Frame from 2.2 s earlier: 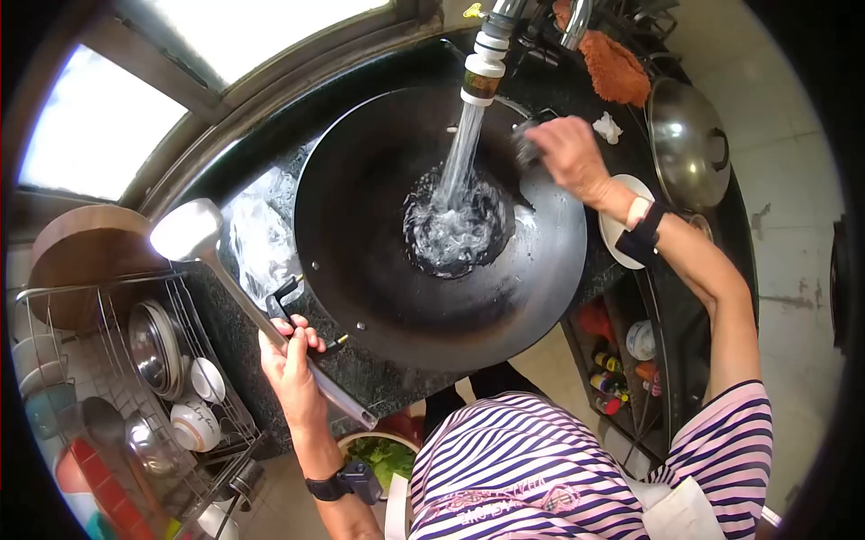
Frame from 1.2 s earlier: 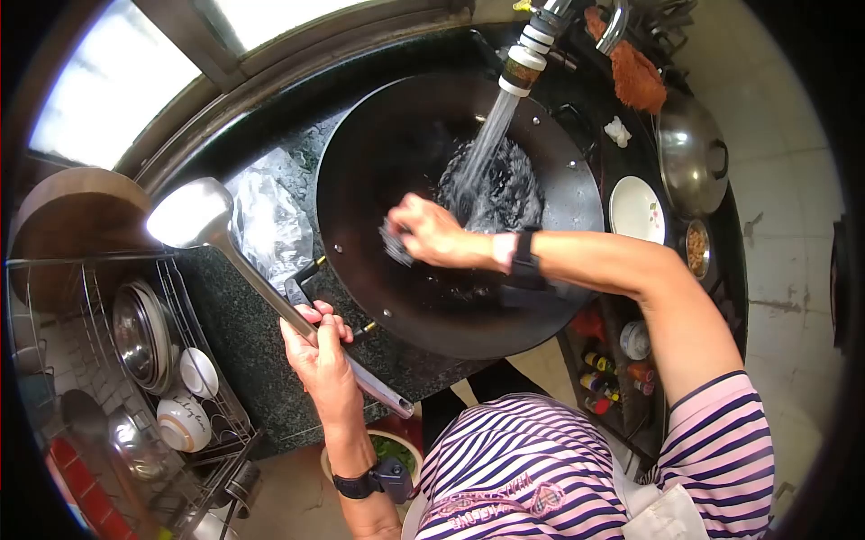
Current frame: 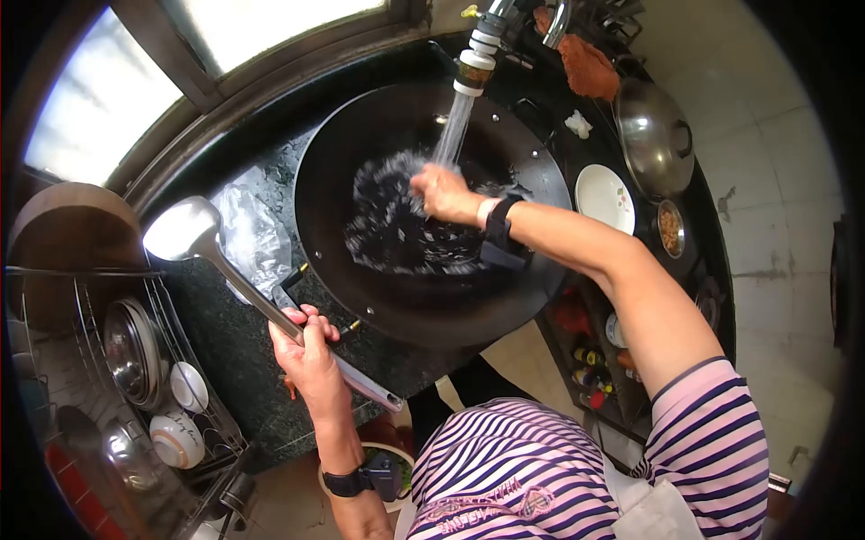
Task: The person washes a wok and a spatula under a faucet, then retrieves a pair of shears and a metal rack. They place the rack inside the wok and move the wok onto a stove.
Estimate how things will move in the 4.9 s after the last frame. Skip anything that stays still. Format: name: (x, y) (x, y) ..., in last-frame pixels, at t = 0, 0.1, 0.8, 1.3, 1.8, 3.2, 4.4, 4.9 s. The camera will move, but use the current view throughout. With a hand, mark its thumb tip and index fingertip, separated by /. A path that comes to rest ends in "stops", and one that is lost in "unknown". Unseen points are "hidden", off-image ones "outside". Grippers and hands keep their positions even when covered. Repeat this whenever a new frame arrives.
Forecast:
large black wok: (432, 216) (431, 214) (433, 213) (434, 213) (434, 212) (444, 208) (386, 226) (342, 253)
long metal spatula: (264, 305) (263, 305) (264, 306) (264, 302) (263, 300) (266, 297) (166, 292) hidden
steel wool scrubber: (419, 197) (438, 209) (422, 296) (414, 273) (426, 291) (518, 146) (590, 115) (590, 115)
left hand: (316, 316)/(301, 315) (315, 316)/(300, 316) (316, 313)/(301, 312) (315, 312)/(300, 312) (315, 311)/(300, 313) (314, 310)/(299, 308) (231, 308)/(206, 298) (108, 69)/(90, 63)
right hand: (426, 198)/(421, 195) (445, 212)/(440, 208) (435, 289)/(419, 290) (427, 267)/(416, 265) (440, 288)/(424, 287) (528, 170)/(513, 164) (515, 135)/(513, 136) (470, 168)/(465, 177)

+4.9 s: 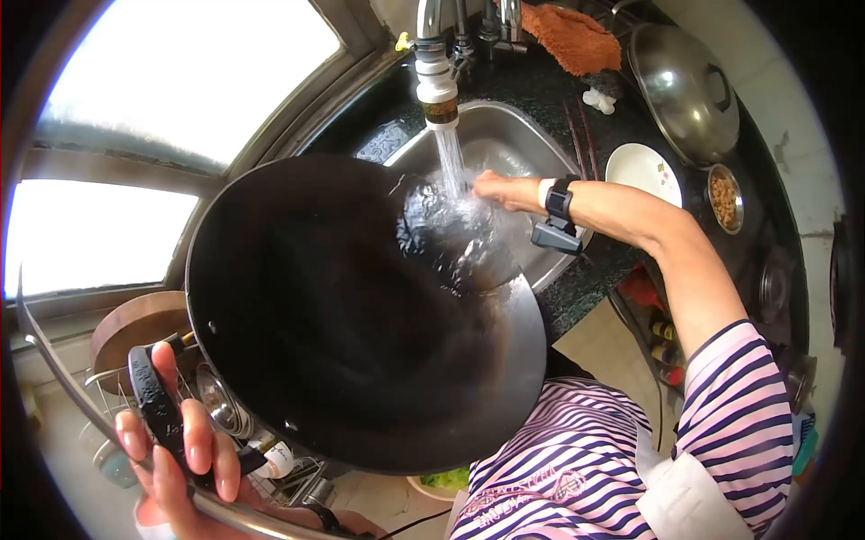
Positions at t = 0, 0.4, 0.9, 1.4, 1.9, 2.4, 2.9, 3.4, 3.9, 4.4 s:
large black wok: (365, 313) (374, 323) (472, 234) (475, 222) (470, 216) stops
long metal spatula: (115, 439) (90, 445) (301, 340) (317, 334) (308, 420) (373, 466) (609, 334) (739, 261) (734, 222) (740, 214)
left hand: (156, 440)/(140, 423) (129, 444)/(109, 432) (349, 360)/(342, 359) (353, 345)/(347, 341) (345, 410)/(338, 407) (356, 408)/(364, 391) (646, 367)/(633, 360) (605, 359)/(599, 341) (457, 450)/(446, 439) (376, 481)/(368, 468)
right hand: (478, 192)/(479, 198) (476, 195)/(480, 195) (552, 100)/(556, 98) (561, 109)/(562, 94) (661, 278)/(661, 277) (661, 327)/(665, 311) (627, 410)/(629, 382) (729, 317)/(732, 319) (721, 250)/(721, 259) (735, 246)/(744, 247)

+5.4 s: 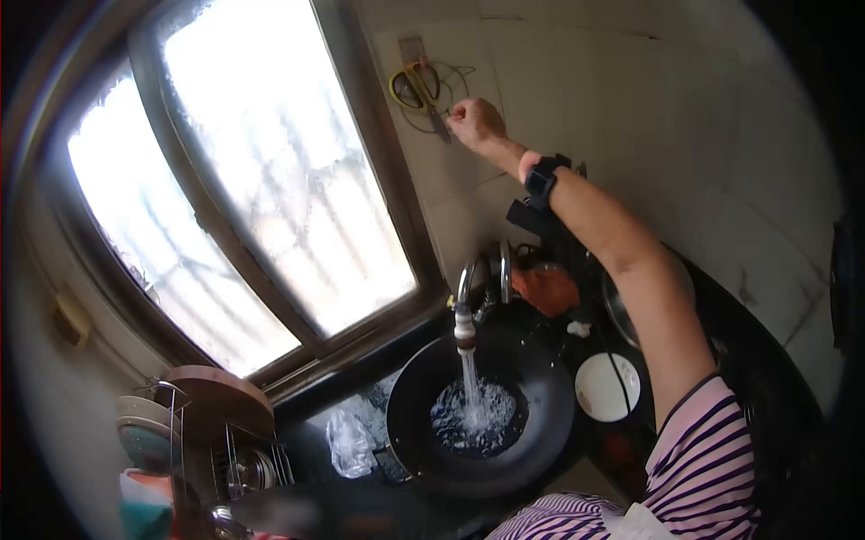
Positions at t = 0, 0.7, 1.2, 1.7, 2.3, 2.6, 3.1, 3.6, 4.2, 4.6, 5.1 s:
yellow-handled kitchen shears: (423, 97) (427, 77) hidden hidden (502, 298) (501, 334) (589, 358) (590, 335) (459, 103) hidden hidden
round wire steaming rack: (435, 100) (435, 100) (435, 100) (453, 179) (486, 377) (489, 413) (488, 410) (482, 411) stops
left hand: outside/(270, 533) (369, 456)/(362, 447) unknown
right hand: (450, 119)/(454, 120) (429, 93)/(443, 88) unknown

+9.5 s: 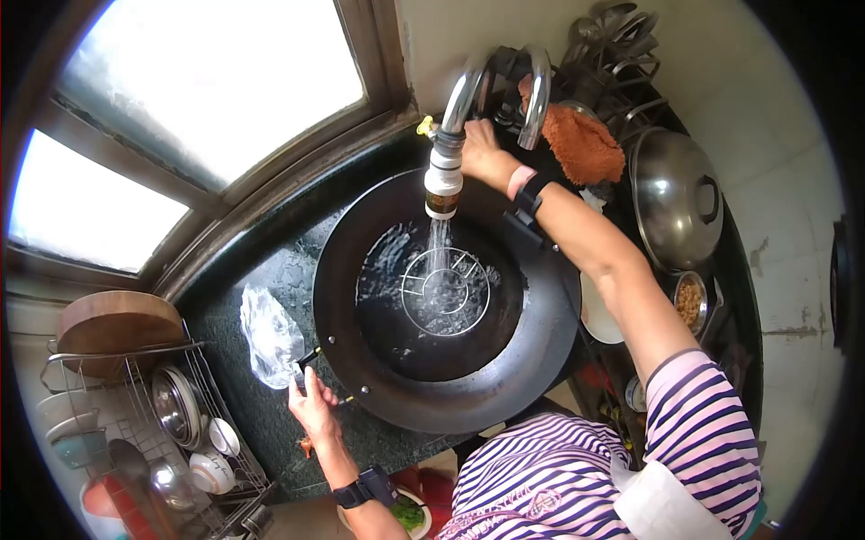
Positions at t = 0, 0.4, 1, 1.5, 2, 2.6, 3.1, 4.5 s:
large black wok: (446, 300) (448, 298) (447, 323) (521, 406) (663, 417) (734, 366) (734, 357) (738, 357)
round wire steaming rack: (445, 292) (445, 292) (445, 292) (445, 292) (445, 292) (445, 292) (445, 292) (743, 354)
left hand: (307, 369)/(307, 374) (301, 365)/(312, 372) (270, 391)/(291, 396) (291, 426)/(314, 413) (649, 374)/(642, 375) (752, 314)/(744, 320) (753, 302)/(747, 310) (725, 353)/(720, 337)
right hand: (440, 150)/(448, 145) (555, 207)/(554, 174) (576, 215)/(578, 231) (670, 350)/(661, 360) (738, 426)/(733, 433) (767, 393)/(765, 397) (760, 386)/(758, 391) (732, 371)/(740, 355)

